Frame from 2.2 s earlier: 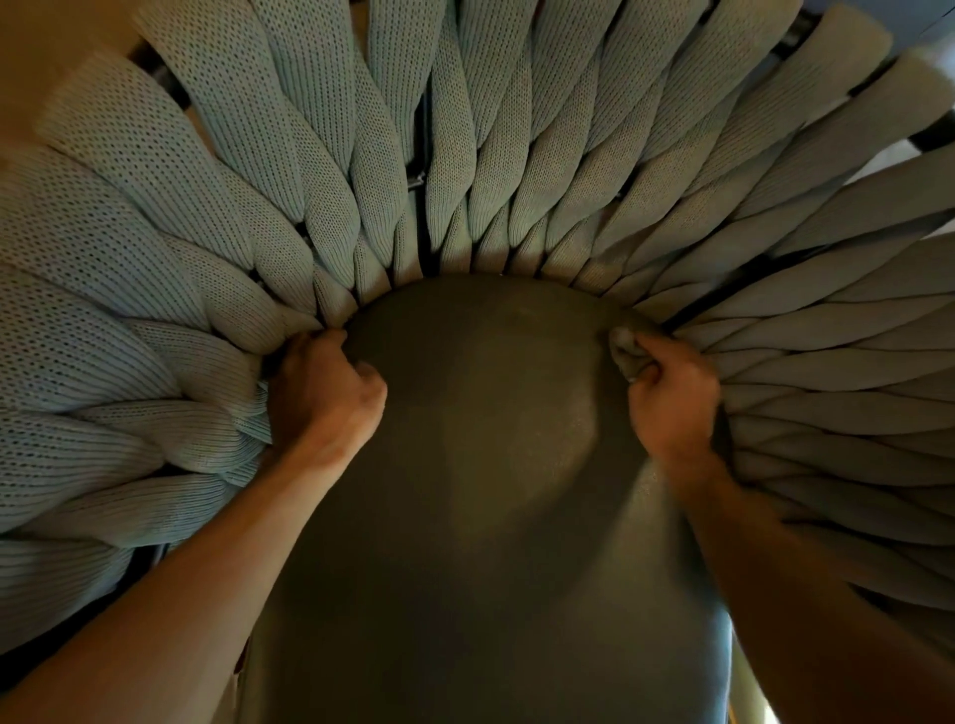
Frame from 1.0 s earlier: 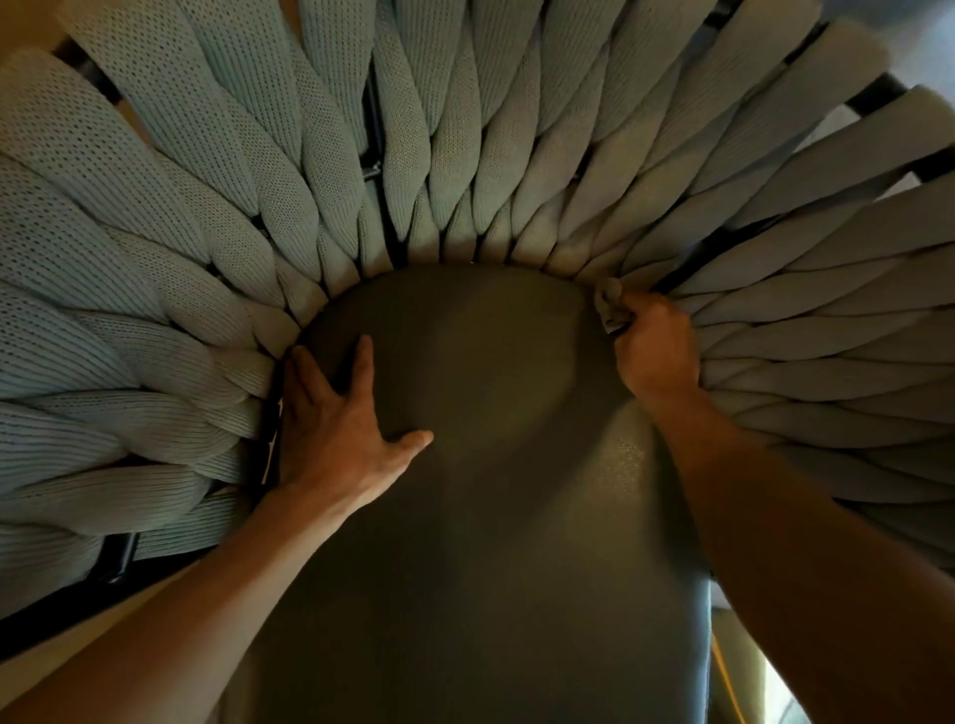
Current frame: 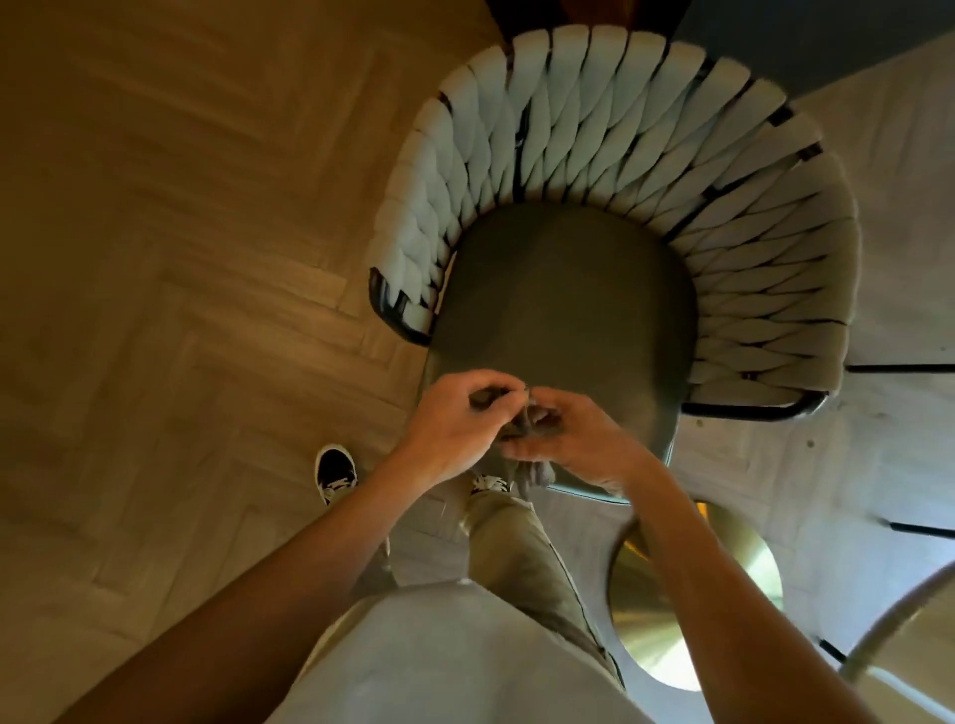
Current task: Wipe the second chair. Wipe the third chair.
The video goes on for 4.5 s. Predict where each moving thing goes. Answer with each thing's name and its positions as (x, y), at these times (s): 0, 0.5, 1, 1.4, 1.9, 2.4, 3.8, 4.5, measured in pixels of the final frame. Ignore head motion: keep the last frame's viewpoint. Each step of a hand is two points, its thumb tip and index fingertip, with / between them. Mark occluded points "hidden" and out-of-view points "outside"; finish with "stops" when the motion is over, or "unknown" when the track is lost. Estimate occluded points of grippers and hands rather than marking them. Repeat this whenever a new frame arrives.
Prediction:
small grey-brown cloth: (525, 440) (176, 440) (19, 266) (178, 19) outside outside (867, 35) outside
left hand: (523, 396)/(533, 388) (162, 429)/(140, 437) outside outside outside outside (906, 50)/(923, 101) outside
right hand: (501, 449)/(500, 420) (203, 379)/(192, 384) outside/(82, 270) outside/(227, 35) outside outside (880, 10)/(889, 37) outside

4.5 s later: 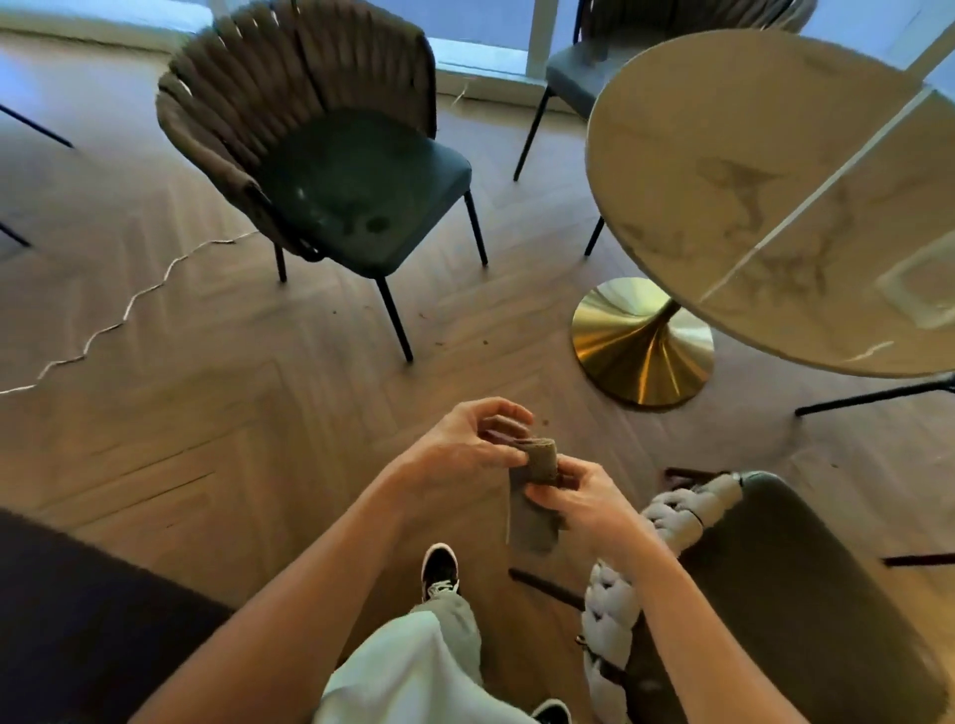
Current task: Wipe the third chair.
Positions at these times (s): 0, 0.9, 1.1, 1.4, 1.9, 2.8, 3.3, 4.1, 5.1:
small grey-brown cloth: (533, 493) (441, 204) (442, 169) (456, 146) (429, 203) (451, 164) (411, 203) (421, 184) (372, 237)
left hand: (525, 459)/(533, 424) (403, 256)/(402, 259) (396, 239)/(396, 237) (370, 249)/(356, 256) (369, 254)/(350, 257) (358, 256)/(351, 256) (361, 257)/(347, 255) (345, 252)/(344, 253) (339, 251)/(346, 253)
right hand: (523, 485)/(518, 466) (441, 197)/(434, 193) (441, 172)/(434, 162) (462, 146)/(455, 139) (430, 212)/(422, 204) (457, 172)/(447, 166) (412, 210)/(402, 209) (421, 192)/(415, 190) (369, 245)/(360, 245)

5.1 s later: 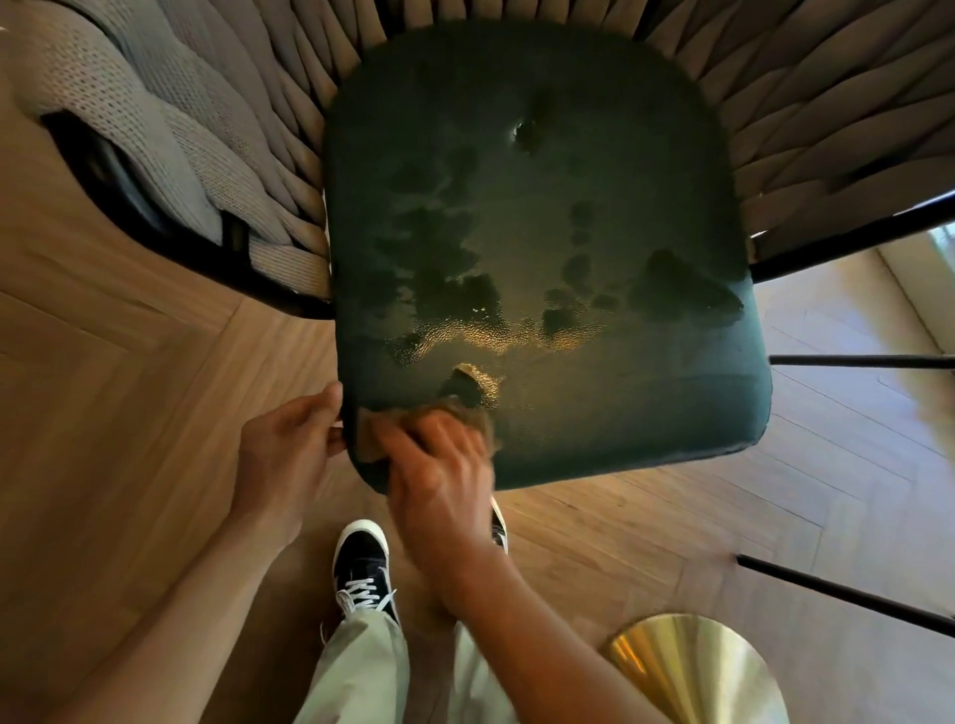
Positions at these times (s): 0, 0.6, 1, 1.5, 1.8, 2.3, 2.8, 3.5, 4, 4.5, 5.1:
small grey-brown cloth: (422, 427) (648, 392) (749, 371) (496, 399) (392, 404) (667, 357) (690, 349) (411, 384) (704, 331) (657, 333) (361, 353)
left hand: (334, 386)/(354, 392) (350, 393)/(345, 378) (363, 400)/(346, 381) (344, 386)/(354, 387) (313, 369)/(351, 403) (348, 379)/(343, 360) (353, 373)/(343, 356) (309, 347)/(351, 359) (326, 349)/(343, 360) (354, 364)/(352, 363) (295, 328)/(340, 351)
right hand: (397, 444)/(380, 422) (623, 399)/(613, 378) (766, 383)/(749, 358) (475, 429)/(457, 396) (347, 430)/(335, 406) (655, 359)/(643, 345) (683, 356)/(668, 339) (375, 404)/(369, 382) (700, 347)/(690, 323) (649, 339)/(630, 325) (357, 381)/(354, 344)

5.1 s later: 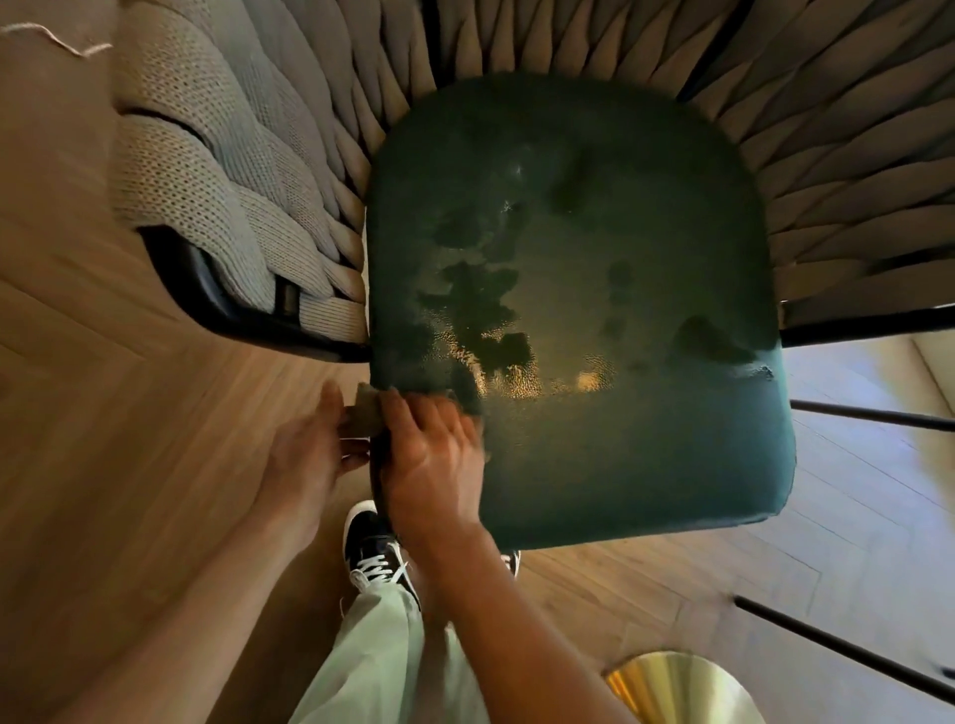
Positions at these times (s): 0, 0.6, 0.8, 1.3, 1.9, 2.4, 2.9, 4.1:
small grey-brown cloth: (395, 408) (749, 384) (767, 380) (454, 394) (541, 380) (778, 361) (524, 361) (764, 335)
left hand: (333, 382)/(373, 403) (394, 393)/(379, 377) (392, 389)/(381, 378) (359, 365)/(380, 377) (383, 369)/(378, 355) (385, 370)/(370, 354) (387, 372)/(380, 361) (382, 359)/(368, 342)
right hand: (390, 436)/(389, 399) (764, 402)/(744, 375) (787, 388)/(768, 364) (469, 415)/(444, 393) (553, 417)/(543, 380) (786, 360)/(774, 349) (548, 388)/(524, 358) (781, 359)/(763, 327)

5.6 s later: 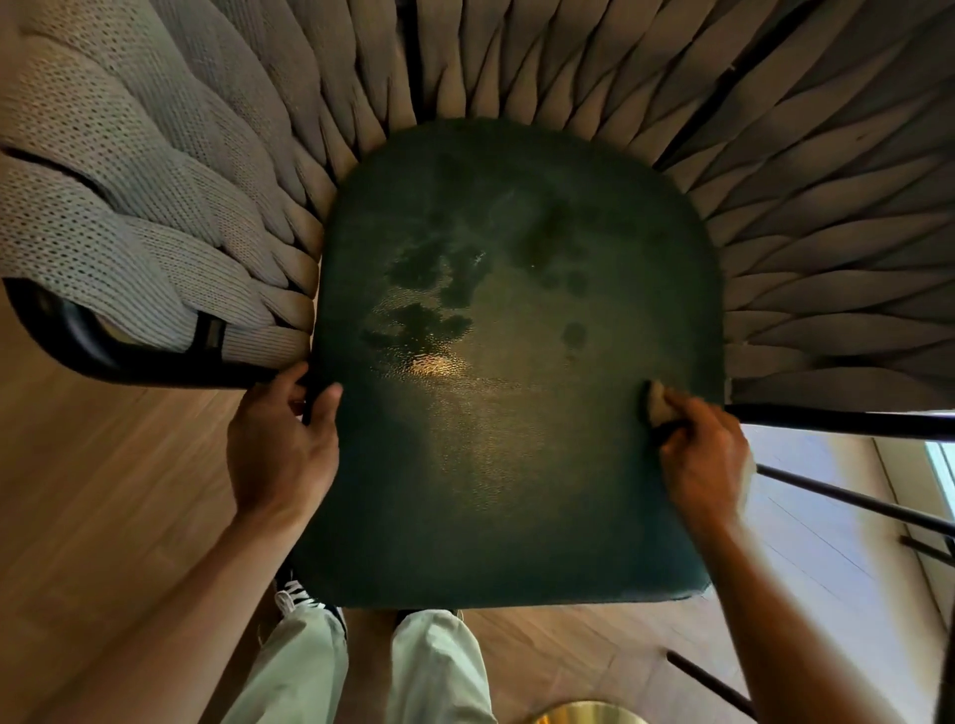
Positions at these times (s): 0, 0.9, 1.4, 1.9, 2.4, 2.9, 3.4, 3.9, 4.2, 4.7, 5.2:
small grey-brown cloth: (662, 405) (311, 377) (548, 372) (701, 377) (368, 361) (408, 353) (707, 370) (474, 345) (357, 319) (536, 331) (687, 331)
left hand: (335, 383)/(308, 366) (260, 365)/(288, 375) (329, 386)/(311, 361) (333, 382)/(315, 358) (304, 358)/(316, 369) (329, 354)/(315, 344) (343, 340)/(315, 306) (337, 342)/(314, 313) (286, 297)/(295, 300) (334, 328)/(314, 301) (335, 333)/(317, 303)
right hand: (680, 433)/(666, 398) (298, 392)/(301, 363) (572, 407)/(556, 369) (715, 398)/(700, 363) (398, 380)/(375, 356) (436, 383)/(420, 354) (719, 398)/(709, 372) (499, 371)/(477, 337) (314, 346)/(311, 321) (562, 354)/(540, 324) (702, 355)/(684, 324)

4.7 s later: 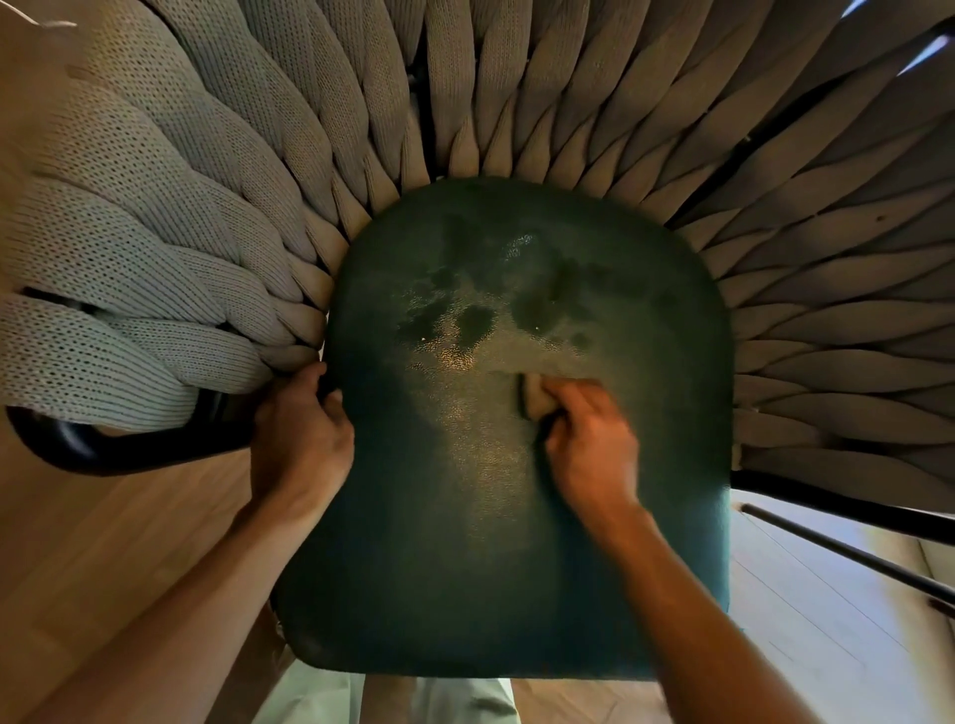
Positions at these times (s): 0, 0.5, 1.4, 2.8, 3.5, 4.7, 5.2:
small grey-brown cloth: (539, 396) (695, 401) (422, 361) (374, 324) (680, 348) (441, 305) (703, 315)
left hand: (337, 388)/(319, 359) (338, 393)/(323, 360) (360, 364)/(327, 348) (306, 357)/(314, 334) (374, 339)/(348, 310) (367, 296)/(343, 287) (386, 314)/(332, 274)
right hand: (563, 422)/(543, 388) (709, 428)/(692, 392) (446, 396)/(432, 363) (336, 352)/(340, 322) (699, 375)/(689, 343) (467, 342)/(456, 300) (723, 348)/(710, 309)

